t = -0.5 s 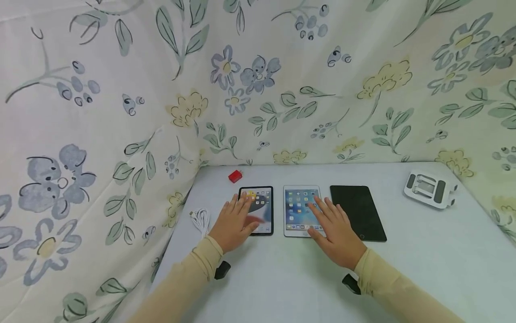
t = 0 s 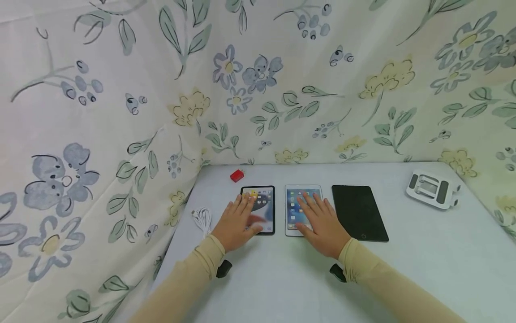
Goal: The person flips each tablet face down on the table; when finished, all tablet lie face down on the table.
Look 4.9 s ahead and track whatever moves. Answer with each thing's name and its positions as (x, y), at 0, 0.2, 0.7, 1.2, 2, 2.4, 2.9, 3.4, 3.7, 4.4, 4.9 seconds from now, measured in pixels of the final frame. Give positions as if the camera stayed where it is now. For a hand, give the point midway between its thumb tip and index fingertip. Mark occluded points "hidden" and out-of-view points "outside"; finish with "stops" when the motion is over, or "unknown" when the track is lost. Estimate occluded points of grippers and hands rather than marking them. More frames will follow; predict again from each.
left hand: (256, 213) (256, 213) (257, 214) (258, 213) (256, 213) (254, 214) (249, 216) (247, 217) (248, 218) stops
right hand: (297, 213) (297, 211) (300, 212) (300, 212) (287, 208) (274, 205) (263, 206) (259, 204) stops

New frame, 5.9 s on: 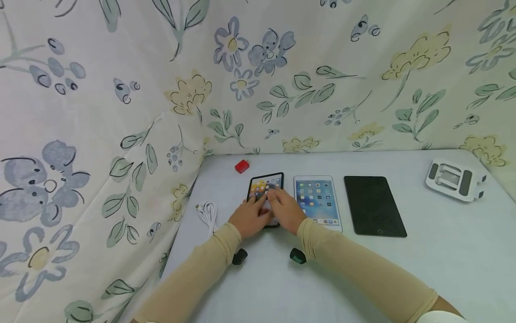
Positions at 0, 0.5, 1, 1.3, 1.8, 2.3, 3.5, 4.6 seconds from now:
left hand: (270, 202) (275, 201) (273, 197) (273, 195) (272, 191) (268, 190) (244, 195) (244, 203)
right hand: (267, 191) (265, 189) (262, 186) (260, 183) (256, 183) (254, 184) (266, 202) (266, 201)

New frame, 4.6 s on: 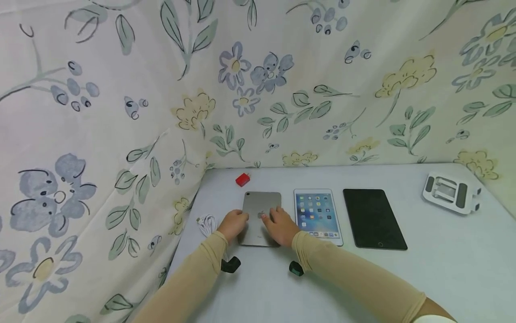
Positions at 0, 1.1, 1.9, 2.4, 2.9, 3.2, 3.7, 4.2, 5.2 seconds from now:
left hand: (245, 214) (285, 214) (309, 229) (310, 231) stops
right hand: (266, 212) (306, 209) (325, 211) (327, 214) (326, 212) (326, 210) (327, 207) (330, 202) (331, 194)

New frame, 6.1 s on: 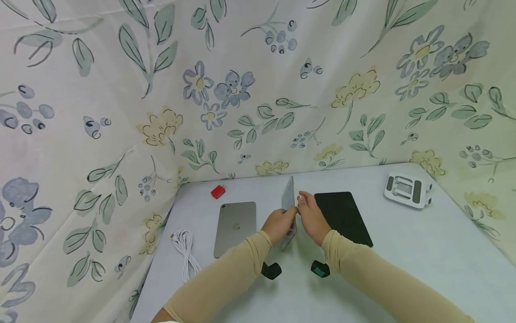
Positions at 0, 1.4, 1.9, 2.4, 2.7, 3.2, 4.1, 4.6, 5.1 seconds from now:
gold tablet with white bezel: (289, 213) (280, 217) (285, 221) stops
left hand: (296, 215) (265, 207) (272, 218) (276, 221) (290, 215) (311, 215) (334, 230) (339, 237) (338, 237)
right hand: (299, 195) (287, 217) (294, 218) (293, 220) (298, 215) (324, 211) (356, 213) (353, 217) (351, 214)

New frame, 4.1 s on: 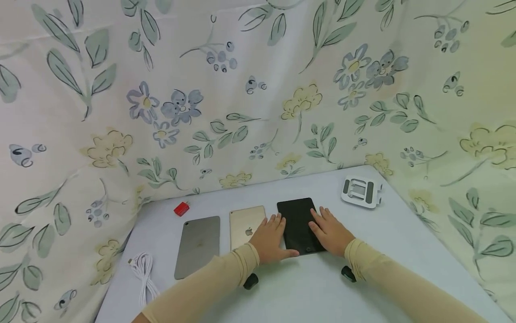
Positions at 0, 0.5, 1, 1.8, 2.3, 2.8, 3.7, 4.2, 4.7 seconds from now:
dark gray tablet with unlit black screen: (301, 226) (301, 226) (301, 226) (305, 221) (305, 217) (303, 215) (287, 219) (296, 225) (301, 226)
left hand: (291, 236) (297, 242) (297, 243) (303, 239) (307, 219) (307, 212) (276, 209) (281, 222) (289, 225)
right hand: (311, 218) (309, 221) (307, 219) (317, 205) (316, 200) (311, 198) (295, 219) (302, 221) unknown

